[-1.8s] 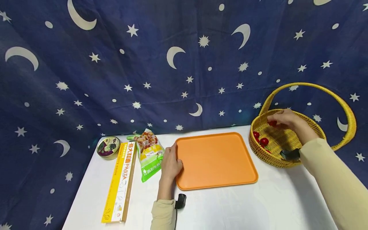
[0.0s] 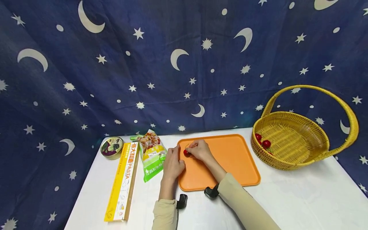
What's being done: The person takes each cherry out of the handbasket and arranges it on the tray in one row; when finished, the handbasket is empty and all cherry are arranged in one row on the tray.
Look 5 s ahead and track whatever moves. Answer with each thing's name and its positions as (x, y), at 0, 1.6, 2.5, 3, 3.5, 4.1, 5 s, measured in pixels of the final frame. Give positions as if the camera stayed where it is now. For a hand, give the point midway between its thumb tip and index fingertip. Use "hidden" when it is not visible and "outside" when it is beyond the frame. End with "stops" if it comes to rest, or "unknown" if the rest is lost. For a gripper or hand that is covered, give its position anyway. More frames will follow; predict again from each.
red cherry: (266, 144) (266, 144) (266, 144) (269, 148) (270, 145) (277, 139) (278, 133)
right hand: (188, 150) (192, 147) (274, 137) (273, 146) (274, 147) (279, 139) (279, 133)

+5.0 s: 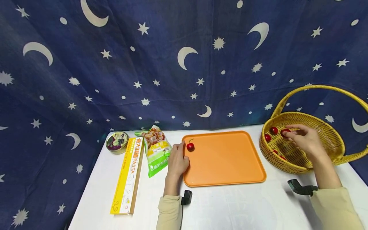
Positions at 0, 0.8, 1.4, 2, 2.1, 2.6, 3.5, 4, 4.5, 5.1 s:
red cherry: (285, 133) (211, 138) (198, 146) stops
red cherry: (267, 137) (267, 137) (267, 137) (267, 137) (267, 137) (268, 138) (269, 139) (272, 137) (247, 128) (223, 138)
right hand: (285, 131) (213, 138) (199, 146) (203, 143) (205, 140) (254, 128) (270, 139) (272, 137) (247, 128) (221, 137)

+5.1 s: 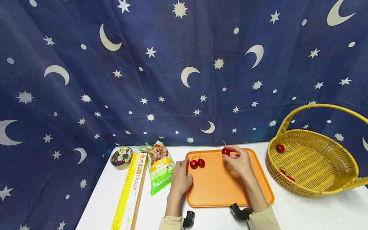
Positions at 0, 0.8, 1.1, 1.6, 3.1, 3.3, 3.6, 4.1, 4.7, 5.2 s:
red cherry: (226, 152) (213, 163) (209, 163) stops
red cherry: (280, 148) (280, 148) (280, 148) (280, 148) hidden hidden (277, 152) (280, 133) (229, 155) (216, 161)
right hand: (225, 152) (214, 163) (212, 164) (214, 161) unknown

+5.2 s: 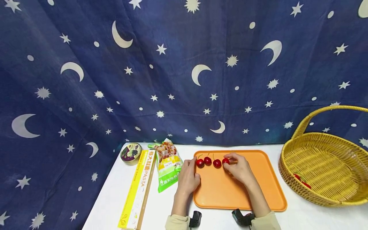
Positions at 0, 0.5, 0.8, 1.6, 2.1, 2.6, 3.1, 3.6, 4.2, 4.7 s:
left hand: (198, 166) (198, 166) (198, 166) (197, 166) (191, 170) (194, 181) (195, 180) (195, 180) (195, 177) (195, 177)

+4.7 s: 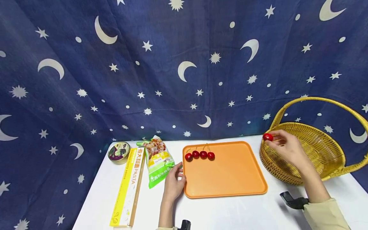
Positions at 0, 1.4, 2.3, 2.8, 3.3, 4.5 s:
red cherry: hidden hidden hidden (260, 141) (228, 157) (226, 157)

